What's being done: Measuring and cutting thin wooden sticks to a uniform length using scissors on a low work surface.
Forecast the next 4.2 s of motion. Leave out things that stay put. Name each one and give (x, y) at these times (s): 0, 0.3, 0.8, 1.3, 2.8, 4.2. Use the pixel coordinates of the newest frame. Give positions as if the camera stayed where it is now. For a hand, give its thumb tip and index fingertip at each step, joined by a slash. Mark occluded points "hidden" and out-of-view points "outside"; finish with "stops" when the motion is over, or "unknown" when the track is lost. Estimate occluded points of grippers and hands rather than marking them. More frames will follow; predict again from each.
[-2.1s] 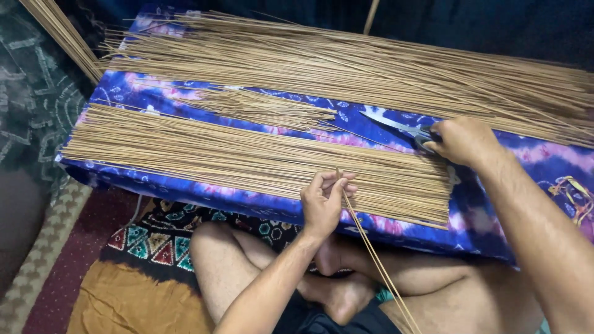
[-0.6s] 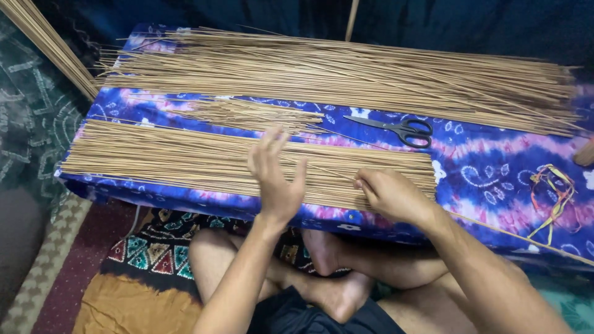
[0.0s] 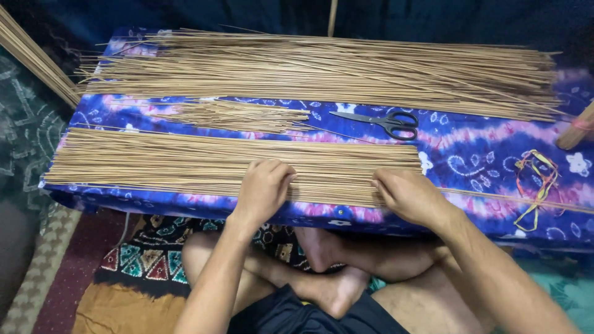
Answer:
pair of thin wooden sticks: (464, 192) (433, 193) (357, 179) (340, 185) (241, 155) hidden
left hand: (292, 176)/(293, 177) (320, 184)/(321, 182) (297, 177)/(299, 177) (336, 184)/(333, 184) (346, 158)/(344, 158) (332, 164)/(334, 148)
right hand: (381, 184)/(376, 186) (366, 187)/(365, 189) (391, 181)/(389, 185) (365, 189)/(367, 192) (423, 171)/(425, 163) (416, 179)/(435, 159)

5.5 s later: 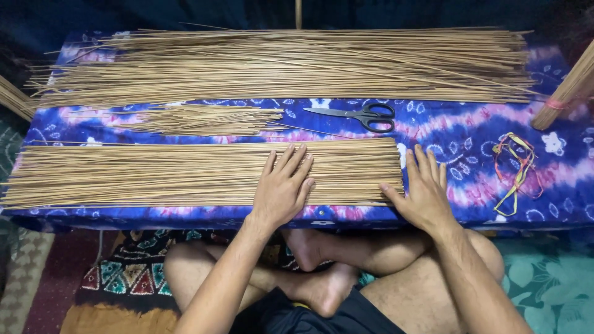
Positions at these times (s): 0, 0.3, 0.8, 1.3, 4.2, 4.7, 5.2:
right hand: (381, 185)/(409, 154) (378, 199)/(410, 164) (381, 202)/(412, 165) (382, 204)/(414, 165) (340, 99)/(340, 90) (344, 92)/(344, 93) (345, 91)/(343, 84)

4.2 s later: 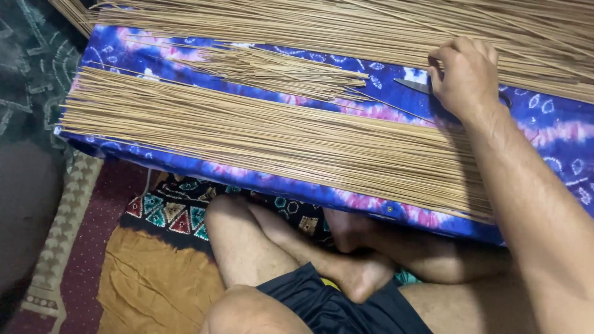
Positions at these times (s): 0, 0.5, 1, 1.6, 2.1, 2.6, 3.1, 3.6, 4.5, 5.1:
pair of thin wooden sticks: hidden hidden hidden (355, 92) (280, 136) (265, 123) (269, 118) (279, 125) (279, 125) (262, 129)
right hand: (433, 70)/(435, 57) (439, 60)/(439, 62) (443, 60)/(444, 50) (449, 130)/(448, 121) (451, 174)/(448, 168) (507, 169)/(503, 163) (491, 158)/(492, 150) (490, 160)/(488, 154) (491, 162)/(489, 157) (491, 166)/(488, 163)

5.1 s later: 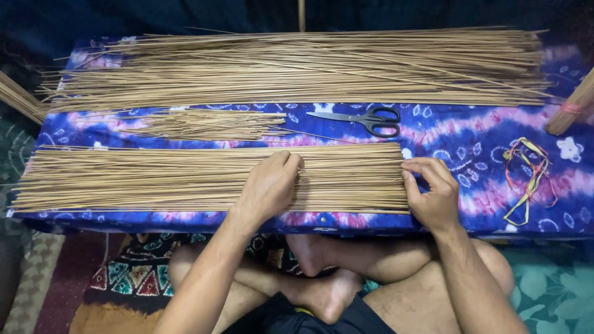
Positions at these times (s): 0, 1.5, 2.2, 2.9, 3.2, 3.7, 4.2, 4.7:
pair of thin wooden sticks: (209, 174) (218, 212) (211, 217) (221, 211) (243, 204) (293, 203) (331, 199) (397, 194)
left hand: (290, 175)/(295, 168) (310, 191)/(316, 192) (307, 197)/(314, 196) (331, 196)/(332, 202) (314, 198)/(312, 193) (325, 206)/(326, 186) (313, 196)/(314, 177) (288, 187)/(290, 168)
right hand: (405, 171)/(401, 169) (420, 176)/(435, 154) (426, 177)/(436, 160) (356, 203)/(355, 202) (377, 201)/(373, 200) (350, 210)/(351, 212) (348, 209)/(345, 206) (378, 195)/(376, 194)

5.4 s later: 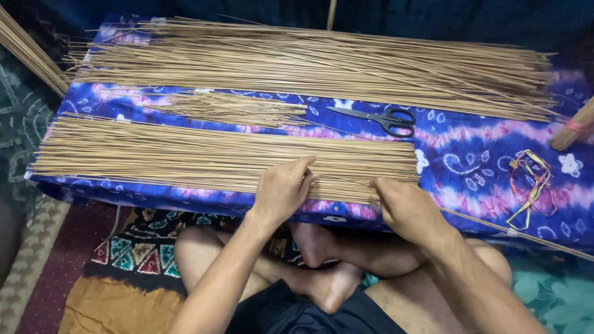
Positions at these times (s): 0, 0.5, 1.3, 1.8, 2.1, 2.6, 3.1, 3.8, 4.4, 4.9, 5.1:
black-handled scissors: (378, 118) (378, 118) (378, 118) (378, 118) (378, 118) (380, 114) (381, 117) (345, 153) (344, 152) (346, 149) (359, 124)
pair of thin wooden sticks: (441, 210) (454, 228) (397, 242) (376, 244) (366, 234) (359, 227) (359, 229) (361, 233) (361, 232) (363, 237) (362, 237)
left hand: (309, 178)/(316, 160) (336, 193)/(342, 169) (310, 166)/(309, 151) (312, 155)/(308, 148) (310, 158)/(305, 151) (315, 162)/(313, 154) (315, 162)/(314, 154) (317, 164)/(317, 158) (316, 168)/(320, 160) (319, 164)/(320, 157) (321, 165)/(319, 159)
right hand: (382, 196)/(378, 194) (364, 211)/(350, 195) (367, 209)/(349, 202) (356, 214)/(342, 205) (364, 196)/(355, 185) (400, 125)/(399, 115) (395, 134)/(400, 120) (356, 176)/(380, 164) (360, 169)/(382, 160) (357, 166)/(378, 157) (364, 147)/(391, 136)

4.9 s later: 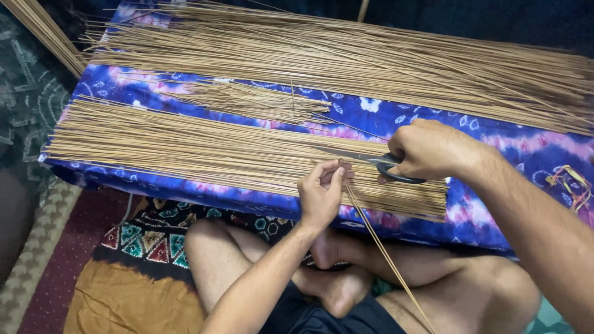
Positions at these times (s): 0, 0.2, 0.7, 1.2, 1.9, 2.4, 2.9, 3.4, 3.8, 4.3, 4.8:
black-handled scissors: (375, 160) (390, 132) (406, 118) (399, 124) stops
pair of thin wooden sticks: (384, 254) (384, 254) (385, 254) (403, 258) (520, 244) (496, 236) (461, 222) (389, 195) (368, 197) (250, 167) hidden
left hand: (342, 170)/(343, 163) (343, 172)/(342, 165) (341, 171)/(339, 164) (339, 161)/(335, 154) (266, 138)/(224, 128) (350, 188)/(348, 188) (342, 183)/(341, 181) (321, 177)/(320, 176) (365, 197)/(361, 195) (321, 179)/(319, 179) (352, 181)/(348, 181)
right hand: (385, 178)/(409, 169) (392, 156)/(424, 147) (444, 133)/(430, 115) (375, 169)/(367, 171) (385, 186)/(384, 195) (378, 201)/(378, 203) (392, 200)/(393, 205) (410, 201)/(412, 206) (383, 202)/(383, 207) (413, 205)/(412, 207) (425, 199)/(414, 197)

